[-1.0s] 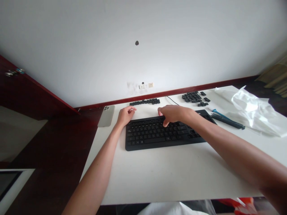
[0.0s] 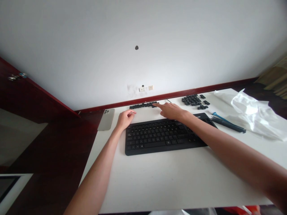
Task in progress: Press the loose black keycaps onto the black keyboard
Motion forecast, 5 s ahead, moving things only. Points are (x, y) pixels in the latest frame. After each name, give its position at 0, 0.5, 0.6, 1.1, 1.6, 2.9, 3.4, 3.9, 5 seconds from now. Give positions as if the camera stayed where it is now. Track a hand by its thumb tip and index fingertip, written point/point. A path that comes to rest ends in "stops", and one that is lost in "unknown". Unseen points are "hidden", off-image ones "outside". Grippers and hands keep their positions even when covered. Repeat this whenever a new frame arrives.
black keycap: (153, 106) (154, 114) (154, 114) (154, 114) (155, 114) (168, 129) stops
right hand: (163, 112)/(155, 103) (160, 111)/(153, 108) (160, 109)/(153, 106) (159, 108)/(154, 108) (158, 116)/(151, 116) (170, 130)/(170, 130) (171, 129)/(169, 130) (168, 128)/(168, 130) (168, 130)/(163, 122)

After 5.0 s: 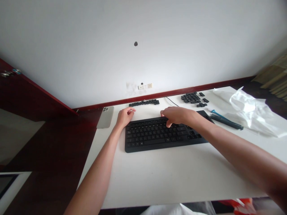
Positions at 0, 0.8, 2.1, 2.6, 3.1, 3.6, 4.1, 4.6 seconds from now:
black keycap: (156, 103) (156, 103) (156, 103) (156, 103) (156, 103) (157, 109) (160, 112) (171, 126)
right hand: (168, 127)/(162, 119) (168, 126)/(160, 118) (165, 108)/(157, 99) (164, 108)/(156, 104) (158, 110)/(154, 107) (160, 110)/(155, 110) (167, 112)/(162, 112) (175, 126)/(172, 125)

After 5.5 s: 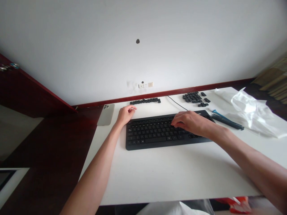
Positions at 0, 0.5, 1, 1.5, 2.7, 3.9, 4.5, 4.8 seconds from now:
black keycap: (159, 102) (159, 102) (159, 102) (159, 102) (159, 102) (160, 104) (161, 107) (161, 107)
right hand: (176, 124)/(172, 127) (175, 123)/(173, 126) (173, 124)/(165, 114) (173, 125)/(165, 117) (174, 126)/(164, 117) (167, 108)/(158, 104) (162, 108)/(159, 107) (163, 106)/(159, 108)

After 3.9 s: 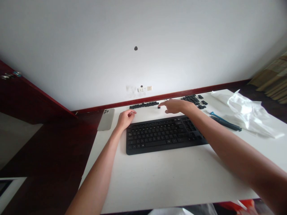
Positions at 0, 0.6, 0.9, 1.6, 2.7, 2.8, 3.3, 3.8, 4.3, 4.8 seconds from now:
black keycap: (159, 107) (160, 111) (160, 110) (178, 125) (177, 127) (177, 127) (177, 127) (176, 128) hidden hidden
right hand: (166, 112)/(157, 107) (160, 112)/(158, 110) (162, 110)/(158, 111) (180, 126)/(178, 125) (178, 126)/(177, 129) (178, 126)/(178, 129) (176, 128)/(170, 118) (165, 127)/(164, 120) (168, 126)/(162, 117) (158, 130)/(155, 123)

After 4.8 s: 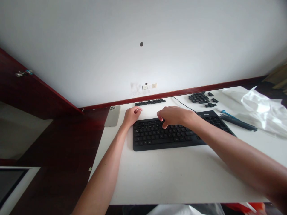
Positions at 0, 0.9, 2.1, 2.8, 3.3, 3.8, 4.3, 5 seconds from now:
black keycap: (137, 105) (137, 105) (136, 107) (134, 110) (136, 120) (140, 124) stops
left hand: (139, 111)/(142, 111) (137, 110)/(140, 109) (135, 111)/(137, 107) (134, 112)/(137, 109) (137, 122)/(139, 122) (140, 126)/(142, 126) stops
right hand: (165, 127)/(162, 121) (150, 131)/(152, 130) (128, 193)/(134, 185) (130, 195)/(134, 186) (129, 193)/(134, 185) (129, 191)/(133, 185) stops

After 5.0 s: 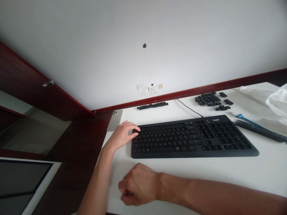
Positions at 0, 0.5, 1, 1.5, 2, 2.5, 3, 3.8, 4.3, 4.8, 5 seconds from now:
left hand: (138, 133)/(140, 133) (138, 133)/(139, 134) (140, 133)/(141, 134) (138, 131)/(139, 133) (139, 133)/(139, 132) (140, 133)/(138, 131) (140, 131)/(139, 133) (140, 130)/(139, 132) (140, 131)/(138, 132) (140, 131)/(142, 126) (140, 131)/(142, 126)

